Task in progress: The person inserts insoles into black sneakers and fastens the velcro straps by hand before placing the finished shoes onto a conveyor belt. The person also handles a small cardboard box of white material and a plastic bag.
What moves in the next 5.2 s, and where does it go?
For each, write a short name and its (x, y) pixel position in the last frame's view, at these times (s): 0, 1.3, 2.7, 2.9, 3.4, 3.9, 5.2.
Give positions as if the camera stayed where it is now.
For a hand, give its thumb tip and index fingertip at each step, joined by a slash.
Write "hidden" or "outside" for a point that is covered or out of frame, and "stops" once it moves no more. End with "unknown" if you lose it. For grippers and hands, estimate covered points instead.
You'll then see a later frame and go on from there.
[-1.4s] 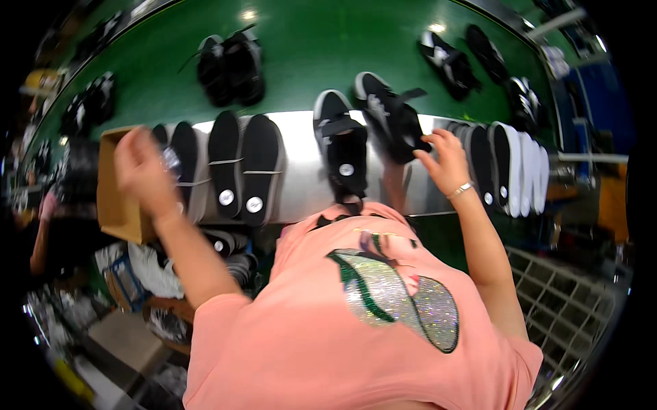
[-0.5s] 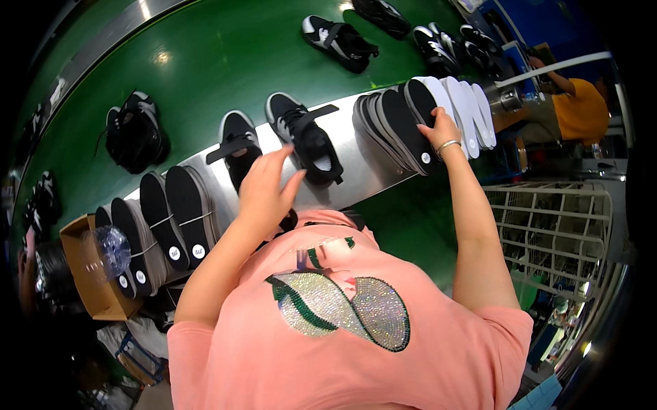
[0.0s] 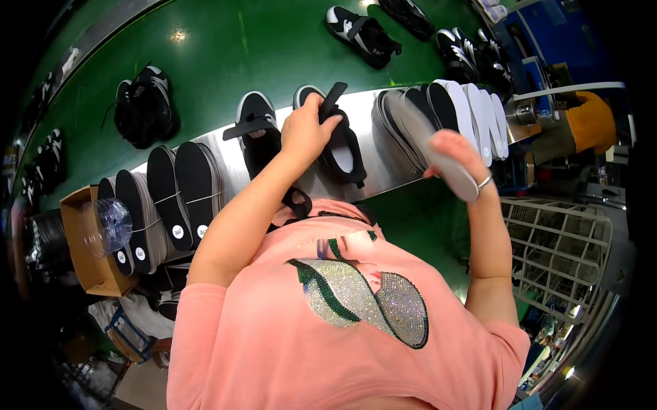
black sneaker with velcro strap: (334, 138) (334, 141) (338, 144) (337, 147) (340, 149) (340, 141) (230, 71)
black insole: (436, 150) (352, 147) (352, 156) (353, 164) (343, 164) (354, 152) (240, 76)
small clear plastic film: hidden hidden hidden (342, 140) (367, 139) hidden hidden
left hand: (338, 117)/(321, 109) (337, 120)/(333, 116) (335, 122)/(330, 122) (339, 123)/(336, 125) (354, 125)/(331, 95) (75, 209)/(70, 204) (271, 138)/(260, 117)
right hand: (436, 141)/(432, 150) (359, 161)/(357, 158) (364, 191)/(363, 177) (347, 142)/(342, 149) (375, 143)/(369, 151) (376, 156)/(376, 143) (457, 71)/(455, 62)

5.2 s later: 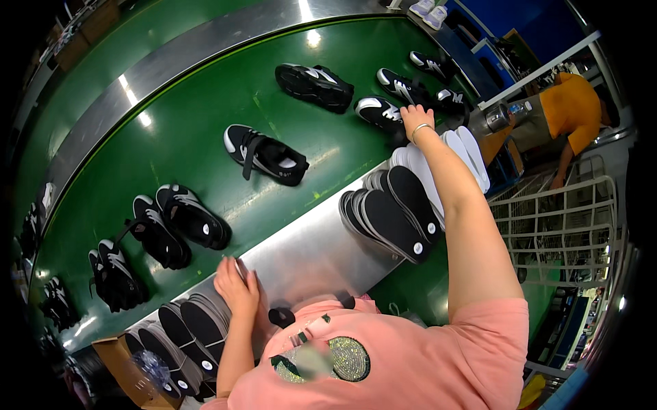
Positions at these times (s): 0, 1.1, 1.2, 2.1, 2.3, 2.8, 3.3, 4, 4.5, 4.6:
black sneaker with velcro strap: (265, 154) (265, 154) (265, 154) (285, 246) (289, 245) (298, 256) (296, 256) (293, 261) (293, 256) (297, 257)
black sneaker with velcro strap: (314, 86) (290, 112) (282, 127) (320, 232) stops
black sneaker with velcro strap: (382, 115) (357, 111) stops
black insole: hidden hidden hidden (406, 223) (403, 219) (387, 218) (339, 265) (321, 258) (318, 250) (320, 249)
left hand: (250, 274)/(232, 259) (264, 269)/(247, 256) (264, 268)/(248, 255) (306, 267)/(286, 245) (310, 257)/(298, 241) (284, 241)/(284, 241) (285, 244)/(283, 236) (287, 245)/(282, 236) stops
right hand: (410, 123)/(406, 112) (305, 128)/(310, 119) (294, 146)/(302, 138) (334, 267)/(342, 256) (377, 235)/(380, 218) (391, 244)/(396, 231) (357, 287)/(352, 280) (341, 280)/(341, 270) (321, 264)/(320, 258) (325, 266)/(323, 261)

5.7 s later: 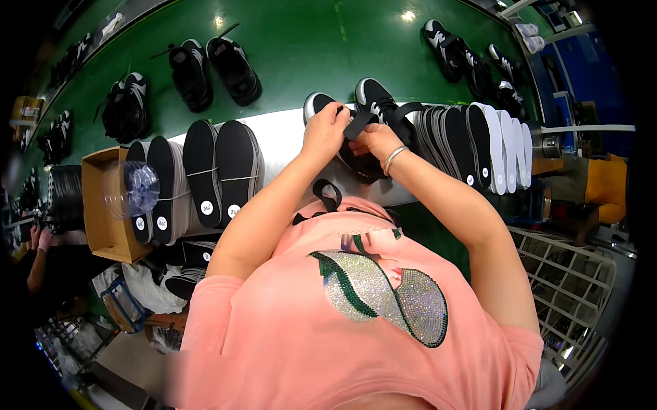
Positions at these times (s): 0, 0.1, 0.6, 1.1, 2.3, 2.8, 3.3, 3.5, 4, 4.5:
black sneaker with velcro strap: (345, 136) (343, 137) (313, 136) stops
black sneaker with velcro strap: (385, 111) (385, 111) (385, 111) (385, 111) (386, 127) (378, 140) (382, 146) stops
black insole: (479, 143) (479, 143) (479, 143) (479, 143) (497, 130) (418, 182) (399, 163) (403, 163) (391, 155) (388, 157)
small clear plastic film: hidden hidden (370, 135) (100, 192) hidden hidden hidden hidden hidden hidden
left hand: (346, 111)/(344, 114) (340, 109)/(340, 111) (336, 112)/(321, 98) (103, 195)/(93, 192) (395, 139)/(401, 120) (388, 120)/(379, 111) (389, 130)/(378, 122) stops
right hand: (349, 130)/(348, 137) (349, 129)/(347, 135) (378, 145)/(377, 151) (422, 160)/(427, 149) (493, 142)/(499, 147) (409, 173)/(416, 184) (410, 180)/(412, 169) (421, 186)/(424, 179) (394, 169)/(393, 168) (397, 171)/(395, 168)

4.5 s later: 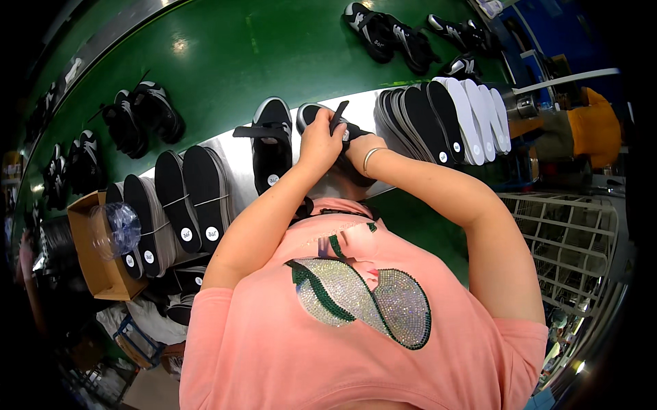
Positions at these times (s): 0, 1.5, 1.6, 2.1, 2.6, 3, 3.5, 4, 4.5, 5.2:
black sneaker with velcro strap: (271, 141) (271, 141) (271, 141) (271, 141) (271, 141) (271, 141) (270, 140) (213, 75) (199, 87) (199, 87)
black sneaker with velcro strap: (339, 142) (341, 148) (343, 146) (343, 148) (323, 143) (338, 147) (314, 142) (247, 69) (231, 75) (231, 75)
black sneaker with velcro strap: (369, 32) (369, 32) (369, 32) (369, 32) (369, 32) (369, 32) (369, 32) (369, 32) (369, 32) (361, 1)
black sneaker with velcro strap: (411, 45) (411, 45) (411, 45) (411, 45) (411, 45) (411, 45) (411, 45) (411, 45) (411, 45) (381, 15)
black sneaker with velcro strap: (461, 67) (461, 67) (461, 67) (461, 67) (461, 67) (461, 67) (461, 67) (471, 57) (436, 40) (417, 40)
black insole: (272, 164) (272, 164) (272, 164) (272, 164) (272, 164) (272, 164) (269, 158) (240, 121) (216, 92) (216, 92)
black insole: (352, 152) (355, 157) (357, 156) (359, 163) (355, 160) (352, 159) (318, 157) (252, 79) (240, 80) (240, 80)
small clear plastic film: hidden hidden hidden (349, 142) (367, 161) hidden hidden hidden hidden hidden
left hand: (343, 125)/(332, 120) (339, 131)/(330, 124) (340, 130)/(331, 123) (339, 128)/(334, 126) (362, 164)/(359, 157) (90, 225)/(80, 223) (321, 166)/(297, 124) (237, 68)/(213, 41) (283, 164)/(260, 146) (295, 157)/(283, 143)
right hand: (363, 164)/(361, 161) (373, 186)/(368, 184) (373, 186)/(368, 180) (359, 144)/(356, 152) (371, 166)/(368, 168) (363, 195)/(358, 177) (317, 207)/(321, 190) (430, 62)/(439, 53) (415, 21)/(422, 20) (359, 65)/(354, 54)

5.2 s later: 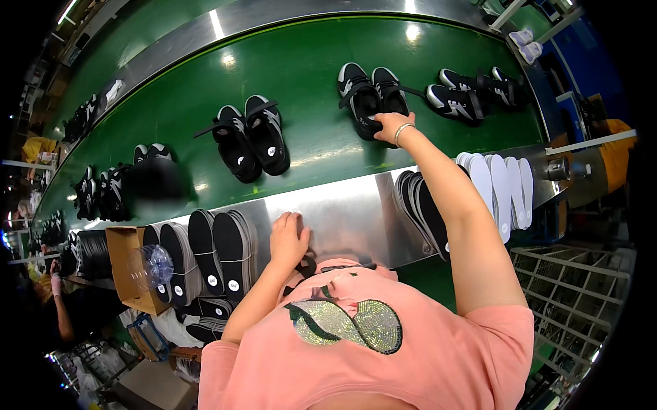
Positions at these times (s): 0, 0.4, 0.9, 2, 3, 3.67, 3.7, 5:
black sneaker with velcro strap: (360, 100) (324, 201) (333, 211) (322, 210) (327, 215) (327, 217) (327, 217) (308, 231)
black sneaker with velcro strap: (391, 100) (360, 186) (364, 207) (364, 207) (364, 207) (364, 207) (364, 207) (371, 216)
black insole: (431, 210) (431, 210) (432, 206) (339, 222) (338, 222) (340, 226) (339, 225) (304, 240)
left hand: (306, 229)/(296, 214) (341, 216)/(321, 182) (343, 217)/(340, 205) (333, 186)/(329, 185) (329, 186)/(325, 187) (328, 186)/(324, 185) (328, 187)/(324, 185) (190, 223)/(189, 212)
right hand: (377, 136)/(374, 121) (357, 237)/(362, 228) (425, 218)/(441, 201) (344, 233)/(346, 228) (348, 233)/(348, 228) (354, 248)/(353, 240) (354, 249)/(352, 241) (399, 229)/(400, 220)

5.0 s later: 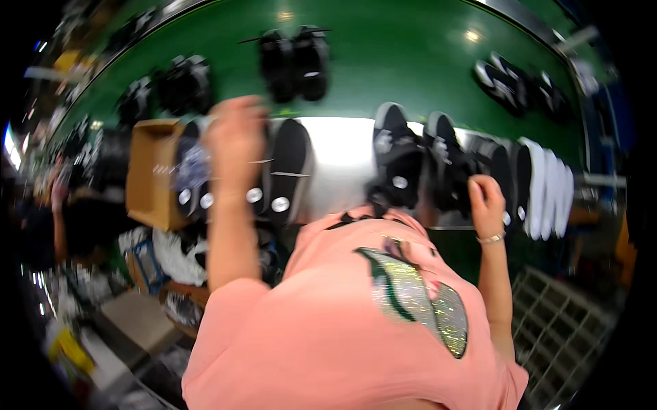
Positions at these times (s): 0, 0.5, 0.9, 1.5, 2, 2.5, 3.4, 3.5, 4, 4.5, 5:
black sneaker with velcro strap: (449, 164) (435, 162) (439, 163) (440, 162) (436, 167) (433, 174) (441, 184) stops
black insole: (523, 184) (523, 184) (521, 171) (538, 175) (455, 203) (445, 201) (453, 207) (450, 202) (440, 194) (439, 195) (446, 197)
left hand: (251, 113)/(253, 103) (422, 164)/(423, 123) (409, 189)/(433, 155) (448, 175)/(454, 143) (446, 151)/(438, 141) (441, 152)/(434, 142) (446, 164)/(439, 155) (446, 165)/(440, 157) stops
right hand: (472, 185)/(474, 177) (454, 191)/(458, 181) (514, 187)/(529, 176) (536, 183)/(536, 184) (457, 196)/(459, 196) (450, 205)/(454, 204) (459, 236)/(467, 230) (456, 228)/(458, 224) (442, 210)/(440, 208) (446, 218)/(444, 213) (450, 226)/(448, 220)

